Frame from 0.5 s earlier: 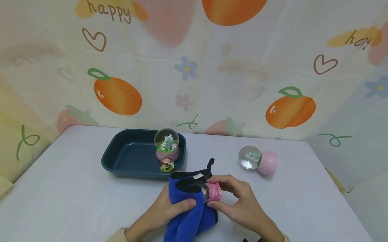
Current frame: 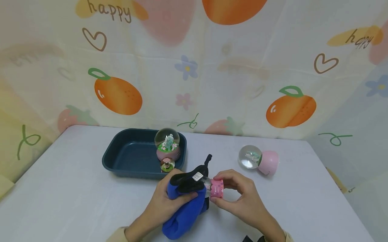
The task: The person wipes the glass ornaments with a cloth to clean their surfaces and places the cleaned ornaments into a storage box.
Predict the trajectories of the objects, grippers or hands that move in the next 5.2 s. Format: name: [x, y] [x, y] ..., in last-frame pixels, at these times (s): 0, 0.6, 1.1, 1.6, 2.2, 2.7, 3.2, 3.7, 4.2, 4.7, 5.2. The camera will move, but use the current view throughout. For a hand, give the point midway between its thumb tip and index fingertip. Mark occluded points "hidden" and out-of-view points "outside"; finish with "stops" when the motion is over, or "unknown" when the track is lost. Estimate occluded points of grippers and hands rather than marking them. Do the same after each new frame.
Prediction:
blue cloth with black trim: [186, 203] [190, 205] [191, 205] [184, 197] [186, 205] [183, 200] [183, 203] [180, 195] [189, 203] [183, 204] [185, 205]
small snow globe with bright pink base: [213, 188] [215, 185] [216, 183] [210, 191] [210, 196] [209, 193] [208, 199] [209, 194] [211, 196] [204, 202] [209, 200]
left hand: [190, 185] [194, 186] [194, 185] [186, 176] [191, 182] [184, 176] [187, 177] [178, 171] [195, 184] [189, 181] [193, 183]
right hand: [209, 188] [211, 182] [209, 182] [205, 191] [202, 195] [204, 193] [204, 196] [206, 192] [203, 195] [200, 201] [202, 199]

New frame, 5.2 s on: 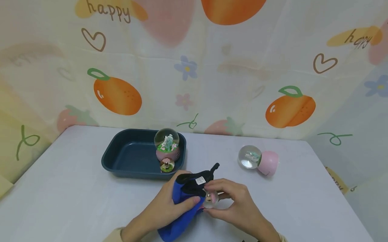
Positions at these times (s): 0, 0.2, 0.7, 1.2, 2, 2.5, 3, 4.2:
blue cloth with black trim: [185, 205] [182, 206] [179, 207] [177, 206] [179, 195] [185, 201] [188, 202] [190, 205]
small snow globe with bright pink base: [209, 200] [205, 202] [200, 206] [201, 207] [206, 193] [209, 198] [212, 193] [211, 190]
left hand: [192, 183] [191, 183] [190, 182] [189, 182] [176, 170] [189, 178] [193, 182] [190, 186]
right hand: [202, 199] [200, 202] [200, 204] [200, 205] [206, 197] [202, 200] [207, 192] [214, 184]

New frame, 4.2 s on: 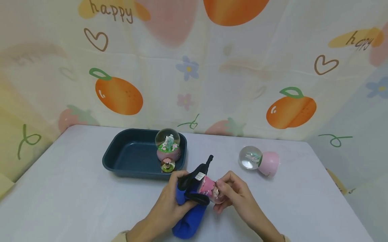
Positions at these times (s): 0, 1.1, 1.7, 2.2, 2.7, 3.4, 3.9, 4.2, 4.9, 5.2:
blue cloth with black trim: [191, 205] [185, 200] [184, 199] [190, 210] [188, 206] [185, 203] [182, 206] [179, 208] stops
small snow globe with bright pink base: [212, 190] [210, 193] [212, 195] [220, 182] [217, 182] [185, 162] [163, 155] [155, 158] [152, 164] [152, 164]
left hand: [191, 186] [188, 176] [187, 176] [194, 191] [190, 189] [186, 182] stops
right hand: [215, 185] [209, 185] [214, 186] [222, 177] [216, 179] [181, 163] [158, 155] [148, 158] [147, 163] [147, 164]

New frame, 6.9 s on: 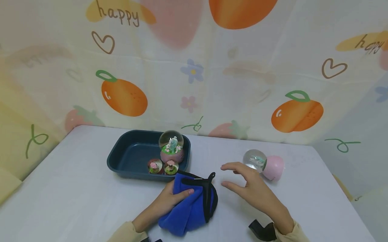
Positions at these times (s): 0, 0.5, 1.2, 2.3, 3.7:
large snow globe with pale pink base: [264, 164] [264, 164] [263, 165] [257, 167] [222, 193]
right hand: [218, 175] [249, 169] [263, 166] [258, 169] [223, 192]

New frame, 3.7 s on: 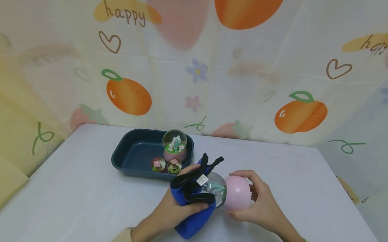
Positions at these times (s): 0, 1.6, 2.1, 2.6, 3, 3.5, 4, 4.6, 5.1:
blue cloth with black trim: [192, 200] [183, 199] [184, 201] [185, 203] [182, 200] [184, 198] [191, 199] [187, 200] [185, 198]
large snow globe with pale pink base: [226, 192] [220, 202] [225, 199] [224, 201] [221, 206] [221, 195] [222, 194] [217, 201] [213, 205]
left hand: [197, 180] [187, 178] unknown
right hand: [226, 191] [222, 198] [225, 196] [224, 197] [224, 201] [223, 194] [222, 194] [219, 200] [217, 205]

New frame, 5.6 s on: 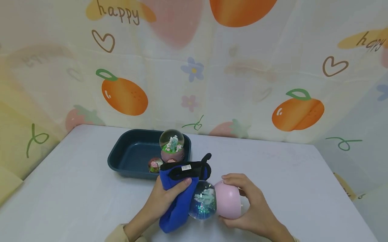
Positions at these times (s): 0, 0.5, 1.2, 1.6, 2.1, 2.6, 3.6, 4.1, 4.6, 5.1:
blue cloth with black trim: [181, 195] [188, 200] [181, 203] [181, 196] hidden hidden [189, 199] [186, 200] [186, 199] [186, 197]
large snow globe with pale pink base: [215, 200] [215, 200] [214, 210] [215, 202] [216, 200] [218, 196] [221, 191] [221, 195] [220, 192] [219, 191]
left hand: [186, 172] [196, 181] [187, 183] [186, 176] unknown
right hand: [218, 199] [216, 199] [217, 206] [216, 199] [219, 198] [220, 194] [222, 191] stops

